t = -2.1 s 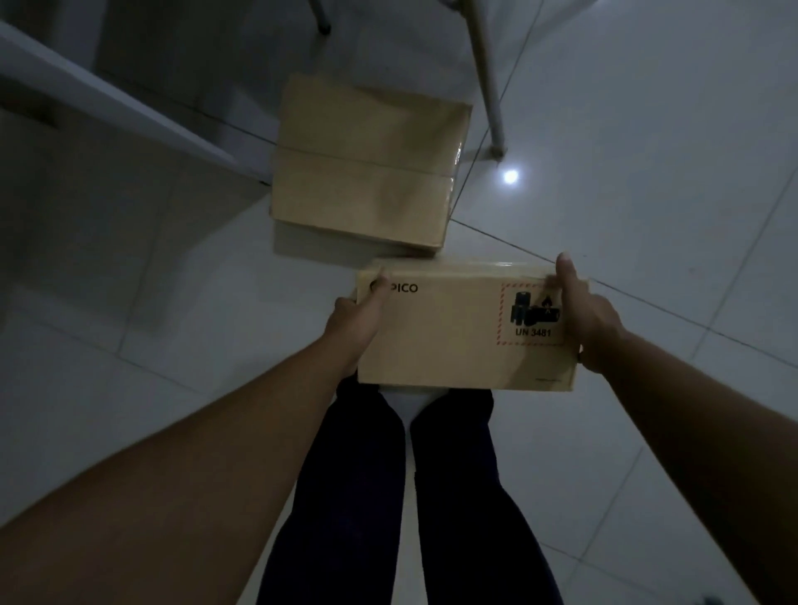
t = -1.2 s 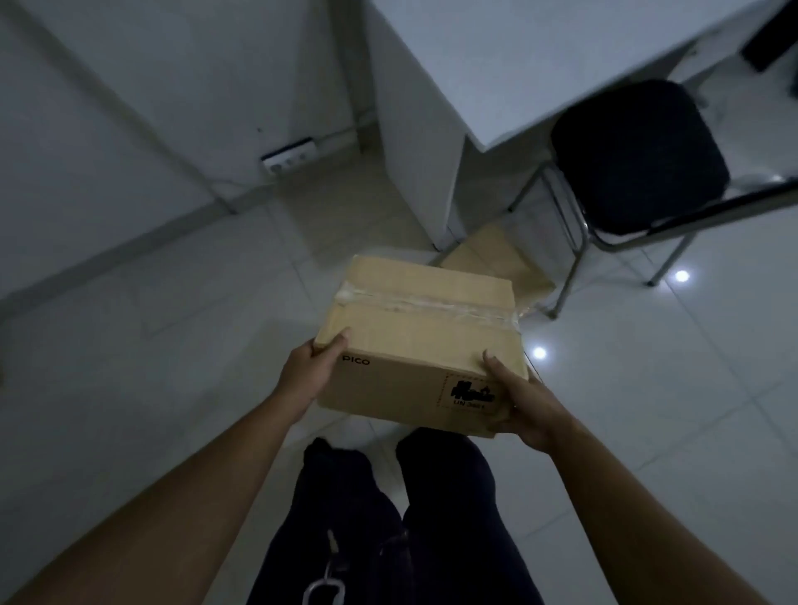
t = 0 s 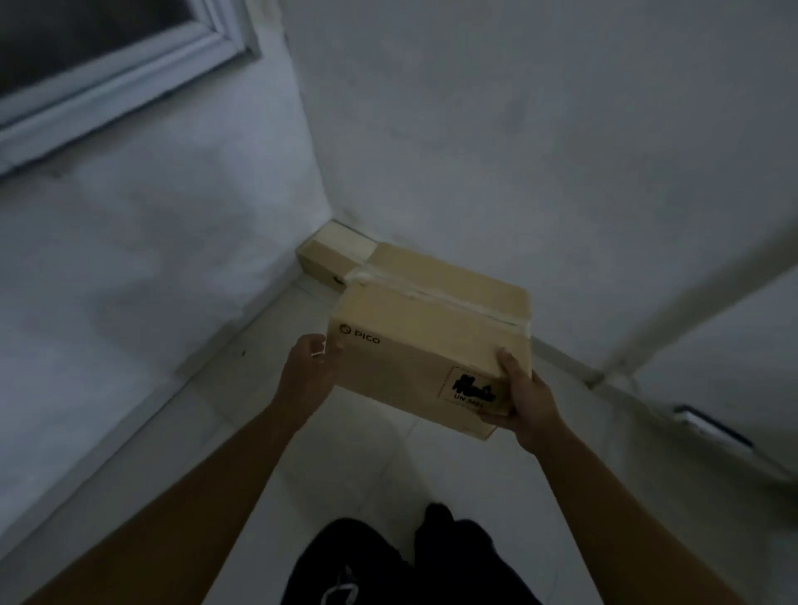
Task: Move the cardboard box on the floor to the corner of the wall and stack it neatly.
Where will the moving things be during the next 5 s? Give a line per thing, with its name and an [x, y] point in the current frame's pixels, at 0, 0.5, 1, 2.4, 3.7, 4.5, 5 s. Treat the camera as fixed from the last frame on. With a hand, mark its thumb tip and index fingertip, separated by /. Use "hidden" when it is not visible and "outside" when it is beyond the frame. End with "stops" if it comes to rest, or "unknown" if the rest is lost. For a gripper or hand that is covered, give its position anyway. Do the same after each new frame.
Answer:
taped cardboard box with battery warning label: [430, 337] [366, 234] [357, 202] [341, 230] stops
left hand: [339, 340]/[324, 338] [279, 232]/[272, 230] [294, 186]/[290, 185] [310, 199]/[311, 198] [481, 385]/[492, 380] outside outside
right hand: [500, 350]/[503, 359] [402, 235]/[413, 252] [384, 203]/[395, 219] [351, 214]/[366, 220] [476, 483]/[479, 494] outside outside

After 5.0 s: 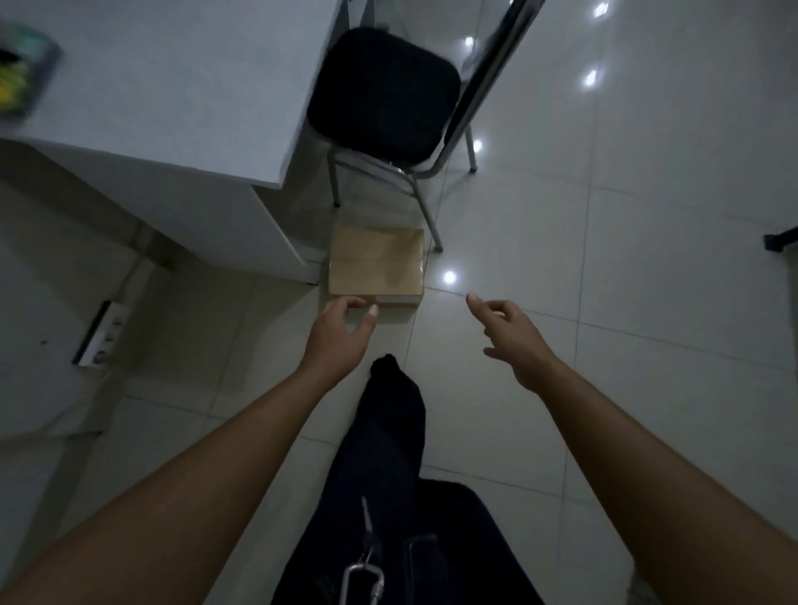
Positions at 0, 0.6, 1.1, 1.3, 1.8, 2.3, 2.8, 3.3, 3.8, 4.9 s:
cardboard box with white shipping label: [377, 264] [377, 264] [379, 259] [382, 260] [417, 259] [354, 328] outside outside hidden outside
left hand: [375, 308]/[368, 305] [380, 268]/[366, 271] [360, 281]/[336, 286] [365, 279]/[336, 287] [392, 275]/[348, 288] [312, 410]/[286, 429] outside outside outside outside
right hand: [470, 294]/[477, 307] [418, 260]/[436, 268] [401, 277]/[417, 273] [408, 271]/[414, 271] [456, 261]/[462, 256] [417, 306]/[412, 280] outside outside outside outside

